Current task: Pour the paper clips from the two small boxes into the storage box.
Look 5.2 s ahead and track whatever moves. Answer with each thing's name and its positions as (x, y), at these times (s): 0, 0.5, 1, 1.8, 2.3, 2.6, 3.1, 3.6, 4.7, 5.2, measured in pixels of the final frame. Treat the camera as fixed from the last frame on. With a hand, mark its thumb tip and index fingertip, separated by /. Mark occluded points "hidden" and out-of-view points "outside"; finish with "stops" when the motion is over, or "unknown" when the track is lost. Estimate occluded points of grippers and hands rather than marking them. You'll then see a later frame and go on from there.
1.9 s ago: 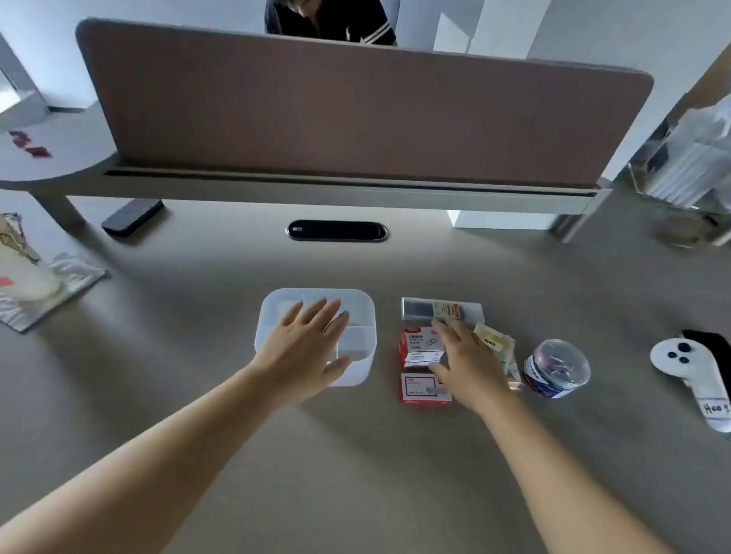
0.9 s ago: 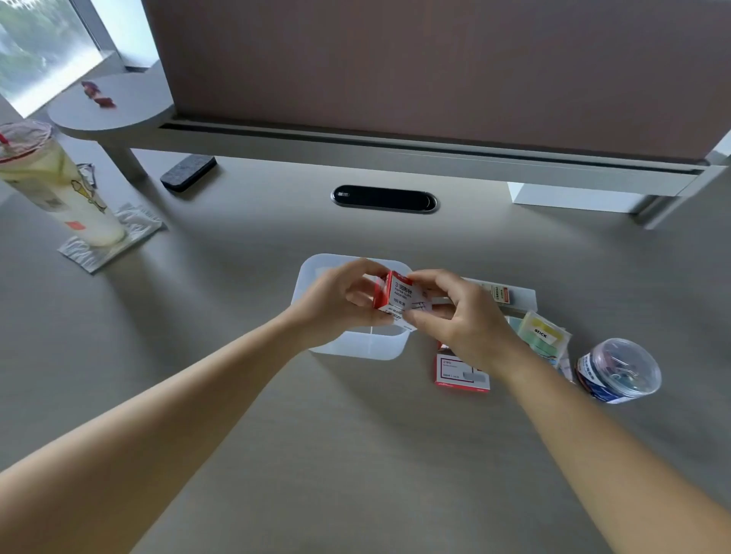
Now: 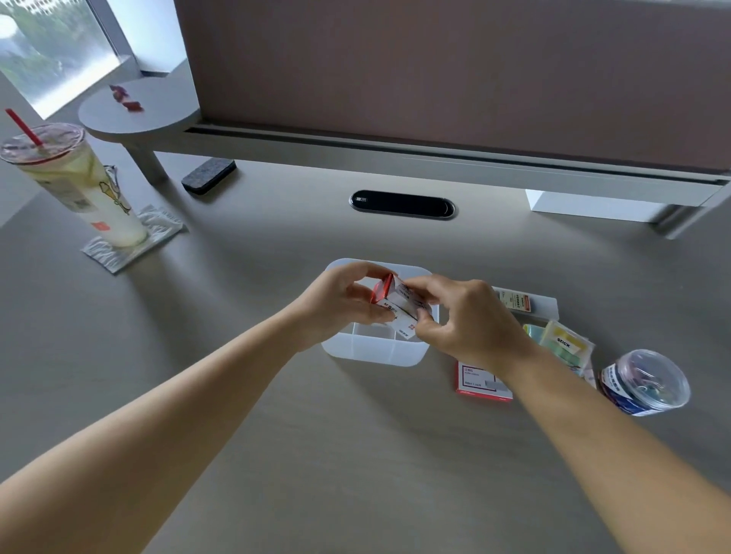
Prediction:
small red and white paper clip box: (399, 302) (358, 301) (325, 392) (332, 315) (336, 277) (334, 283) (340, 279) (339, 281) (339, 293) (339, 293)
left hand: (385, 319)/(400, 283) (348, 311)/(358, 282) (320, 382)/(333, 358) (316, 315)/(337, 294) (323, 280)/(340, 248) (317, 294)/(333, 257) (323, 280)/(342, 248) (324, 280)/(337, 255) (330, 293)/(339, 269) (327, 291)/(335, 264)
right hand: (416, 310)/(396, 280) (362, 310)/(366, 296) (337, 381)/(340, 396) (351, 291)/(336, 295) (337, 268)/(345, 255) (354, 284)/(342, 266) (344, 289)/(344, 265) (348, 291)/(341, 272) (343, 300)/(339, 291) (345, 301)/(339, 287)

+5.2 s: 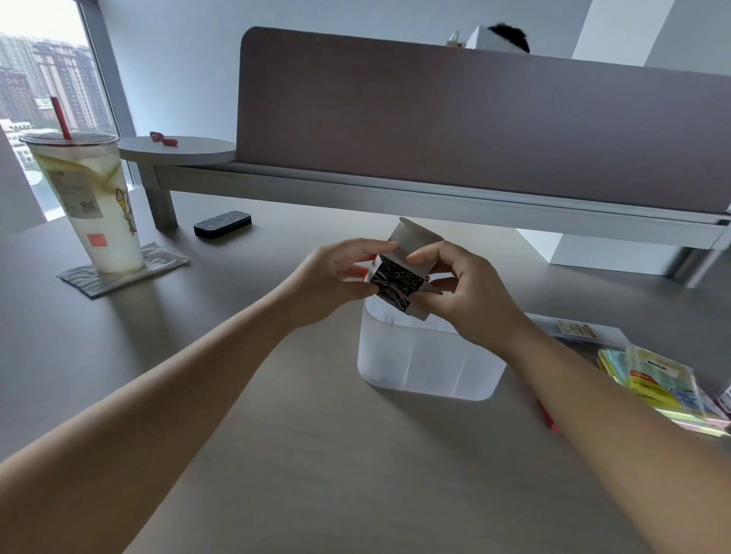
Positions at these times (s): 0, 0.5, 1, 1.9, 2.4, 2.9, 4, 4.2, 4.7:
left hand: (375, 288)/(398, 235) (369, 282)/(390, 230) (374, 287)/(395, 239) (363, 288)/(391, 251) (369, 290)/(387, 252) (365, 293)/(382, 253) (353, 290)/(379, 256) (350, 290)/(371, 257) (361, 290)/(373, 252)
right hand: (404, 289)/(402, 262) (404, 291)/(402, 261) (410, 295)/(404, 263) (408, 299)/(393, 270) (408, 302)/(389, 273) (409, 299)/(388, 269) (412, 302)/(387, 272) (411, 304)/(387, 274) (403, 295)/(384, 263)

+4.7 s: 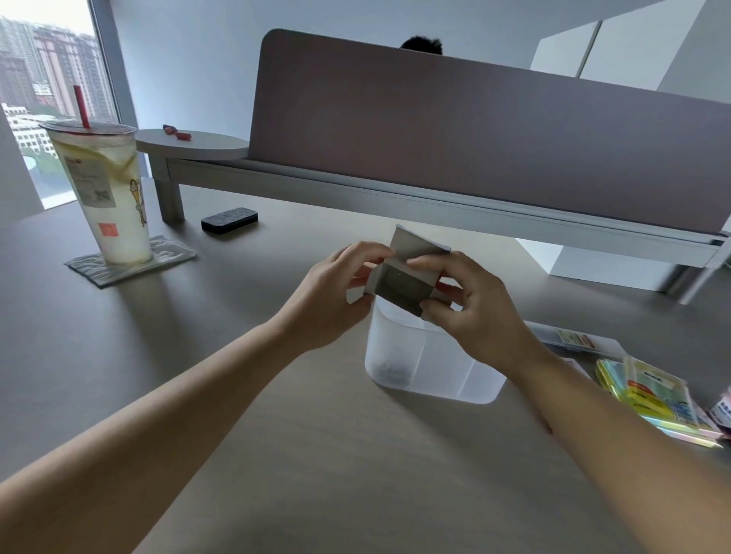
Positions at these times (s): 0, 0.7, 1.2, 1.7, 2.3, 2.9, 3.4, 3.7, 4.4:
small red and white paper clip box: (403, 278) (330, 321) (284, 383) (281, 395) stops
small red and white paper clip box: hidden (573, 383) (573, 383) (565, 378) (556, 372) (559, 449) (486, 520) (483, 530) (480, 518)
left hand: (373, 291)/(386, 255) (336, 346)/(319, 295) (285, 408)/(269, 349) (299, 429)/(274, 347) outside/(436, 455) outside/(447, 454) (473, 546)/(475, 496) (468, 545)/(470, 492) (450, 532)/(459, 480)
right hand: (415, 298)/(399, 266) (442, 348)/(446, 319) (472, 405)/(465, 380) (533, 430)/(526, 369) (560, 384)/(553, 341) (565, 465)/(560, 407) (487, 542)/(480, 473) (484, 548)/(475, 497) (520, 442)/(555, 459)

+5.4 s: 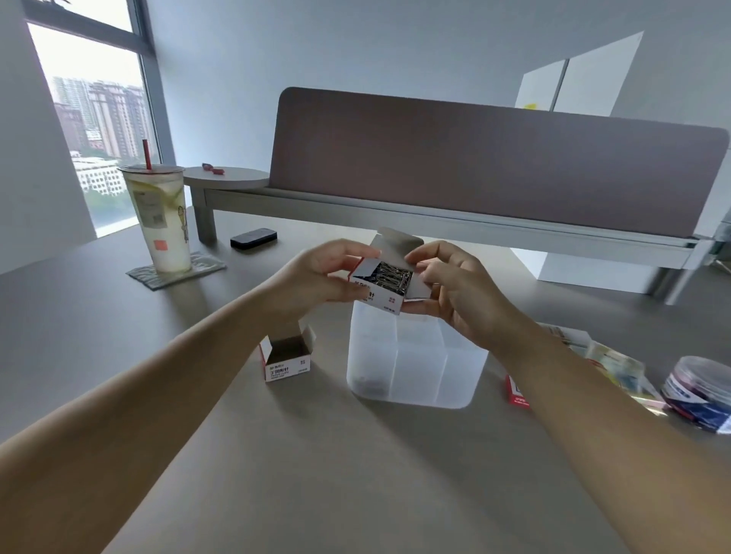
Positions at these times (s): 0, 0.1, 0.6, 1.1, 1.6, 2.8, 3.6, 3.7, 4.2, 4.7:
small red and white paper clip box: (383, 282) (377, 279) (385, 290) (379, 296) (378, 299) (380, 300) (377, 298) (377, 298) (372, 296) (378, 290)
left hand: (366, 292)/(381, 257) (361, 293)/(376, 256) (372, 296)/(382, 271) (366, 308)/(376, 279) (364, 311)/(370, 278) (360, 314)/(365, 285) (343, 309)/(359, 286) (340, 311)/(356, 288) (339, 309)/(351, 285) (351, 302)/(356, 284)
right hand: (415, 273)/(405, 262) (403, 274)/(398, 259) (392, 291)/(383, 269) (381, 304)/(373, 284) (380, 309)/(372, 281) (392, 315)/(370, 288) (392, 315)/(370, 286) (392, 316)/(369, 289) (394, 314)/(369, 292) (401, 308)/(378, 290)

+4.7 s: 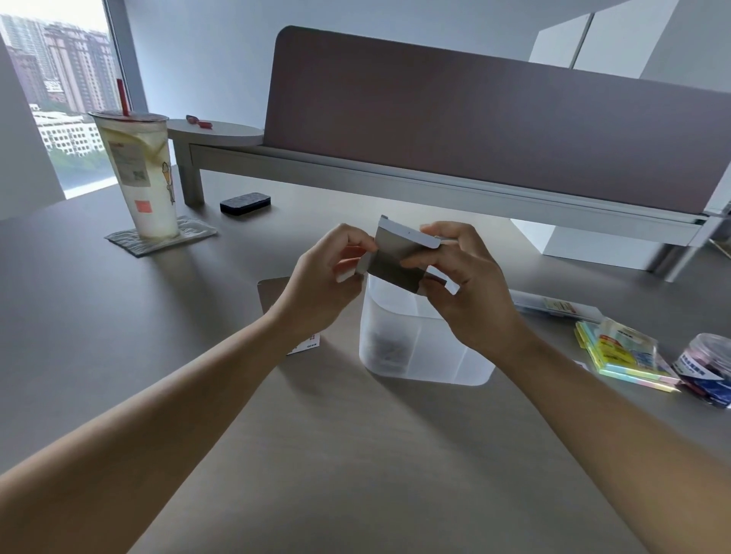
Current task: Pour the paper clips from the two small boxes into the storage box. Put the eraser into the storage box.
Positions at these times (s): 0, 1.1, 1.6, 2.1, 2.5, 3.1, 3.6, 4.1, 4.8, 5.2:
small red and white paper clip box: (400, 260) (301, 390) (311, 380) stops
flat red and white staple box sleeve: (576, 369) (576, 369) (549, 375) (516, 435) (466, 417) (474, 404) (478, 425) (492, 443) (516, 430) (518, 433)
inner tray of staple strips: hidden hidden hidden hidden hidden (420, 394) (425, 405) (430, 424) (416, 411) (449, 386)
left hand: (368, 274)/(378, 254) (305, 406)/(275, 364) (311, 422)/(254, 335) (427, 474)/(409, 388) (439, 427)/(436, 382) (448, 420)/(449, 366) (440, 430)/(438, 376) (446, 455)/(443, 390) (401, 432)/(405, 384) (433, 407)/(441, 363)
right hand: (422, 281)/(399, 261) (484, 432)/(472, 393) (535, 393)/(548, 358) (499, 443)/(515, 407) (456, 423)/(488, 380) (477, 411)/(501, 408) (480, 440)/(501, 391) (474, 455)/(466, 401) (498, 440)/(489, 384) (471, 364)/(465, 351)

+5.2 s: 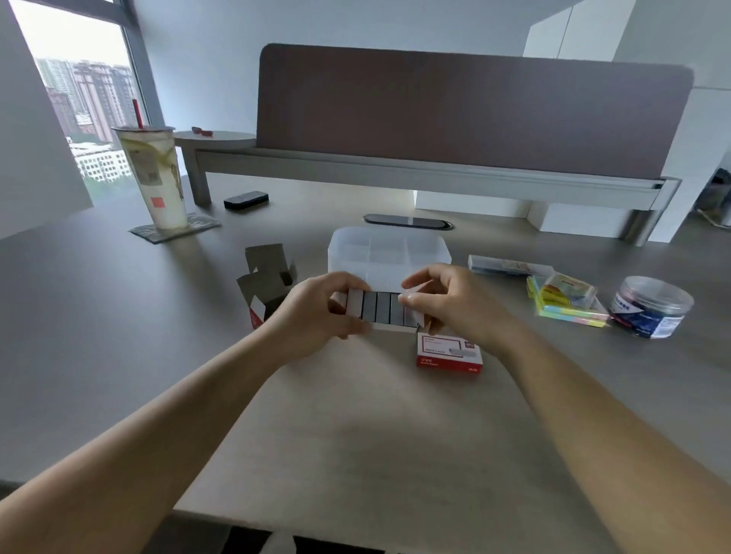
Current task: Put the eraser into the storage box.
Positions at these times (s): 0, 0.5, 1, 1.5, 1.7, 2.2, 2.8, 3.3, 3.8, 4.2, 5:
inner tray of staple strips: (383, 308) (382, 237) (378, 241) (379, 241) (380, 240) stops
left hand: (371, 326)/(375, 291) (388, 236)/(376, 212) (374, 247)/(373, 217) (375, 246)/(378, 212) (375, 246)/(379, 211) (376, 240)/(382, 207) (376, 239)/(384, 206) (378, 238)/(386, 205) (371, 223)/(385, 195) (368, 224)/(379, 191) (377, 234)/(386, 194)
right hand: (397, 289)/(396, 283) (393, 228)/(395, 224) (390, 261)/(386, 236) (394, 254)/(387, 234) (394, 254)/(386, 233) (394, 248)/(386, 233) (398, 243)/(388, 230) (397, 245)/(389, 229) (398, 250)/(394, 226) (391, 256)/(388, 221) (394, 238)/(388, 224)

